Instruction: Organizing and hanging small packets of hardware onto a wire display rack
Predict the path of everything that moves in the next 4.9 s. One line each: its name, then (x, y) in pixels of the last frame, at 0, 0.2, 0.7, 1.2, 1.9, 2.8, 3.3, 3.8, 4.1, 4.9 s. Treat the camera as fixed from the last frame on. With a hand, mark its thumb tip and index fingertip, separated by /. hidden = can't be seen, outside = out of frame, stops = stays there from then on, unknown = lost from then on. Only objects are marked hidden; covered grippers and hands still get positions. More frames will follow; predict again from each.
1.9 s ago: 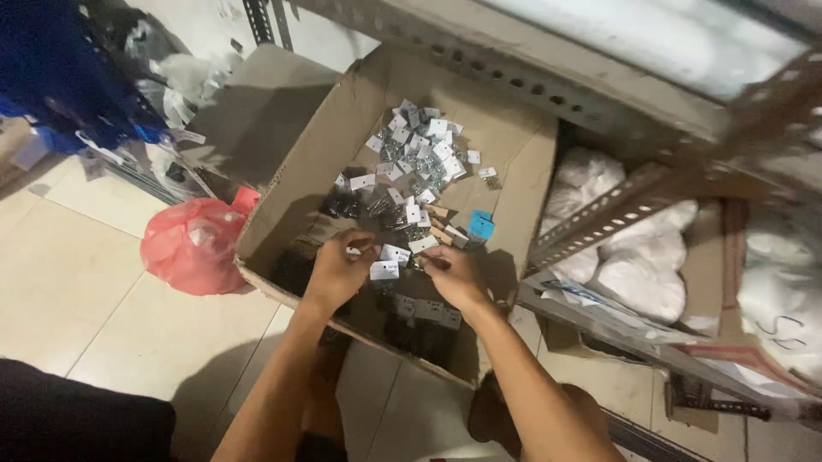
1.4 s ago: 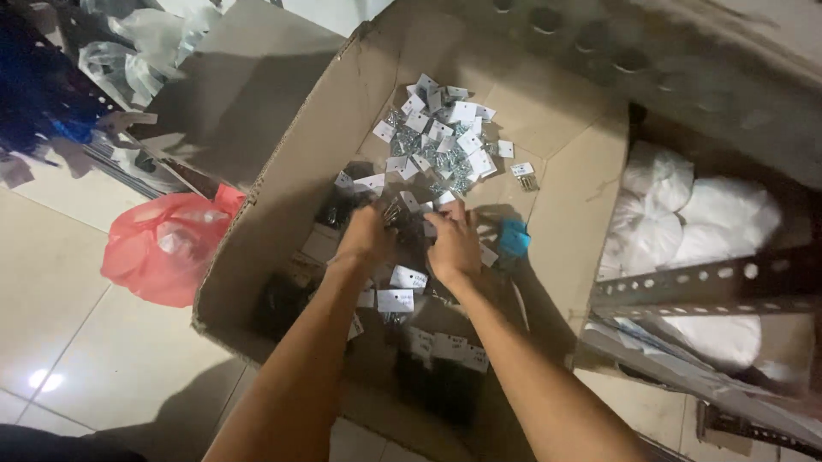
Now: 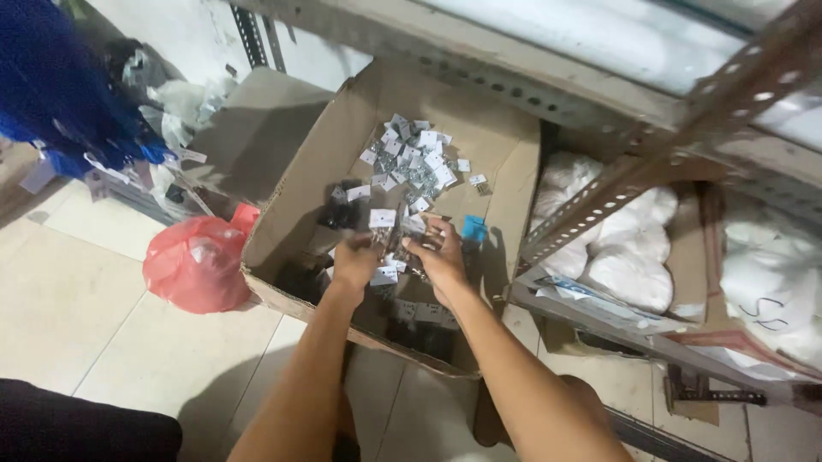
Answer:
screw packet with white label: (407, 239) (412, 246) (465, 283) (507, 307) (517, 300) (444, 299) (531, 307) (768, 274) outside hidden
screw packet with white label: (381, 231) (382, 241) (425, 271) (464, 297) (460, 290) (403, 297) (482, 294) (747, 230) outside hidden
left hand: (382, 242)/(374, 244) (395, 250)/(378, 243) (429, 293)/(417, 267) (465, 310)/(449, 273) (463, 310)/(439, 272) (402, 299)/(384, 277) (480, 303)/(467, 282) (772, 248)/(722, 209) outside unknown
right hand: (405, 237)/(434, 219) (414, 246)/(441, 224) (464, 308)/(493, 255) (512, 325)/(532, 275) (521, 317)/(519, 280) (453, 302)/(470, 268) (534, 319)/(552, 284) (756, 307)/(780, 267) outside unknown

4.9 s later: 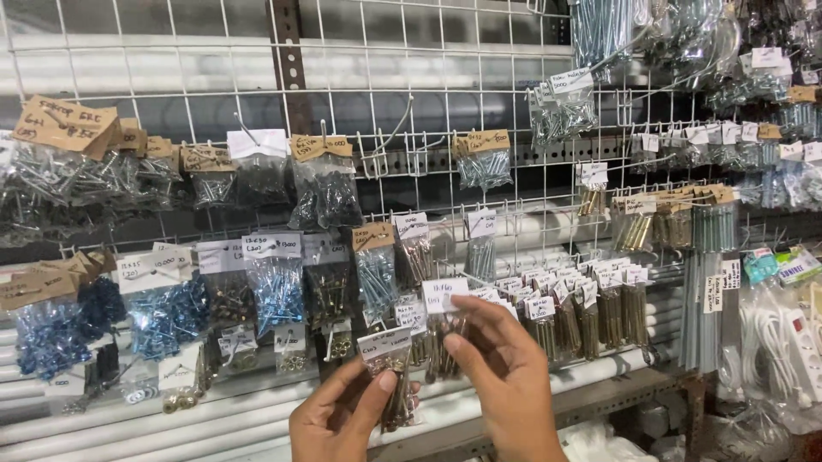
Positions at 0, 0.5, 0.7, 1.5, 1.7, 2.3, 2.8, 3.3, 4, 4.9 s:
screw packet with white label: (444, 327) (445, 253) (443, 249) (428, 251) (420, 250) (410, 245) (412, 251) stops
screw packet with white label: (390, 377) (370, 383) (370, 387) (368, 397) (365, 402) (346, 414) (369, 395) (417, 351) (444, 255) (444, 258)
left hand: (391, 374)/(383, 359) (371, 378)/(364, 365) (368, 386)/(343, 371) (368, 395)/(358, 377) (365, 396)/(363, 383) (347, 411)/(343, 391) (367, 397)/(351, 377) (403, 337)/(412, 331) (433, 308)/(426, 274) (442, 307)/(432, 282)
right hand: (448, 341)/(452, 304) (451, 269)/(460, 230) (447, 265)/(457, 224) (435, 262)/(436, 226) (422, 259)/(424, 233) (398, 254)/(425, 231) (400, 376)/(392, 370) (434, 327)/(431, 343) (456, 229)/(447, 243) (452, 238)/(453, 237)

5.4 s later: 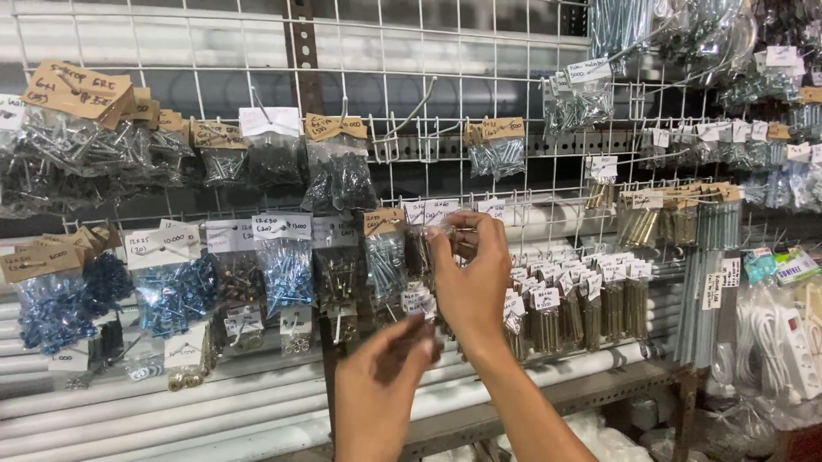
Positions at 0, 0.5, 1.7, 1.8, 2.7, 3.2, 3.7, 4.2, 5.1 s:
right hand: (435, 229)/(445, 222) (420, 261)/(433, 238) outside outside outside outside outside outside outside

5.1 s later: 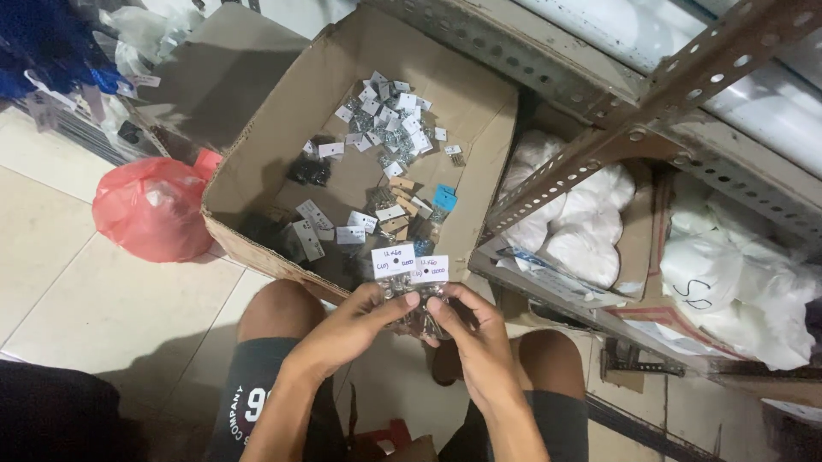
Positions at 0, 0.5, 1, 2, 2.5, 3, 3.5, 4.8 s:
screw packet with white label: (430, 294) (448, 292) (567, 272) hidden hidden hidden hidden hidden
screw packet with white label: (398, 284) (404, 272) (496, 231) hidden hidden hidden hidden hidden
left hand: (414, 294)/(412, 307) (424, 279)/(432, 285) (522, 254)/(540, 233) unknown
right hand: (433, 300)/(428, 292) (447, 295)/(443, 278) (566, 283)/(556, 258) unknown

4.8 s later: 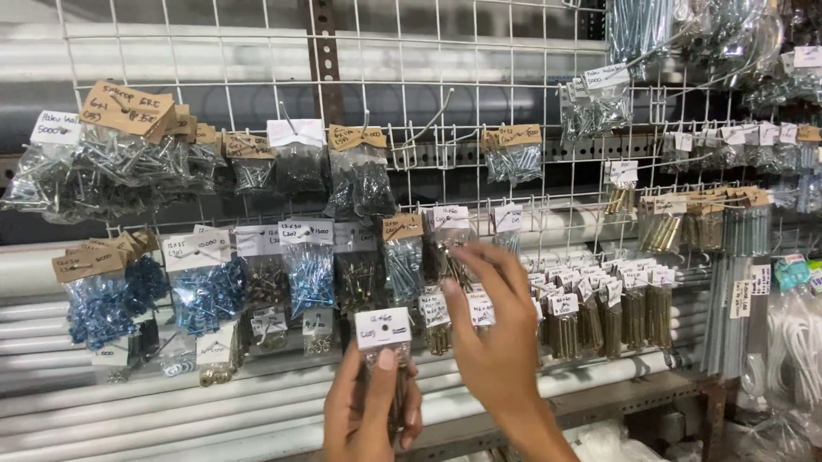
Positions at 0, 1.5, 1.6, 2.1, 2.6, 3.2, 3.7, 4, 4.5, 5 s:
screw packet with white label: (385, 363) (434, 390) (432, 394) (394, 383) (398, 393) (412, 403) (408, 357) (402, 333) (391, 338) (418, 345)
left hand: (388, 353)/(406, 350) (417, 405)/(421, 394) (415, 405)/(420, 394) (389, 376)/(394, 382) (390, 377)/(401, 377) (402, 387)/(411, 386) (397, 342)/(406, 350) (395, 324)/(397, 334) (410, 340)/(415, 314) (420, 322)/(438, 341)
right hand: (448, 284)/(448, 250) (450, 359)/(457, 383) (448, 366)/(454, 385) (410, 457)/outside (418, 448)/(406, 437) (412, 414)/(397, 388) (409, 386)/(395, 384) (415, 370)/(406, 373) (412, 376)/(420, 340) (427, 359)/(416, 365)

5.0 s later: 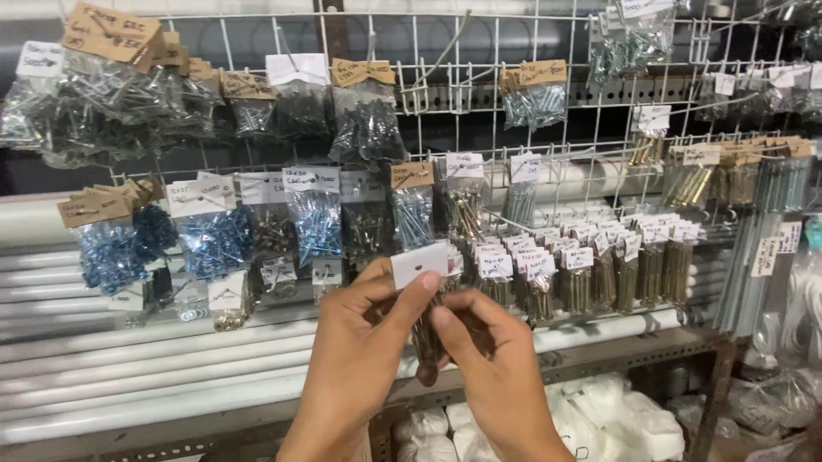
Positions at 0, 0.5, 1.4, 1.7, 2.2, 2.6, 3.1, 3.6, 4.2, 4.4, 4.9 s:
screw packet with white label: (428, 298) (449, 278) (448, 269) (426, 270) (430, 277) (433, 271) (449, 269) (456, 269) (494, 198) (489, 198) (469, 203)
left hand: (430, 274)/(448, 294) (455, 254)/(458, 303) (456, 242)/(455, 297) (435, 247)/(429, 304) (428, 243)/(423, 293) (430, 234)/(433, 270) (434, 252)/(438, 242) (438, 235)/(448, 253) (477, 179)/(481, 161) (470, 177)/(476, 154) (448, 218)/(447, 181)
right hand: (437, 312)/(425, 318) (441, 303)/(428, 313) (460, 284)/(430, 278) (428, 303)/(404, 292) (432, 297)/(418, 279) (472, 264)/(406, 297) (445, 276)/(433, 267) (471, 238)/(464, 248) (509, 167)/(510, 144) (505, 167)/(503, 149) (481, 183)/(483, 164)

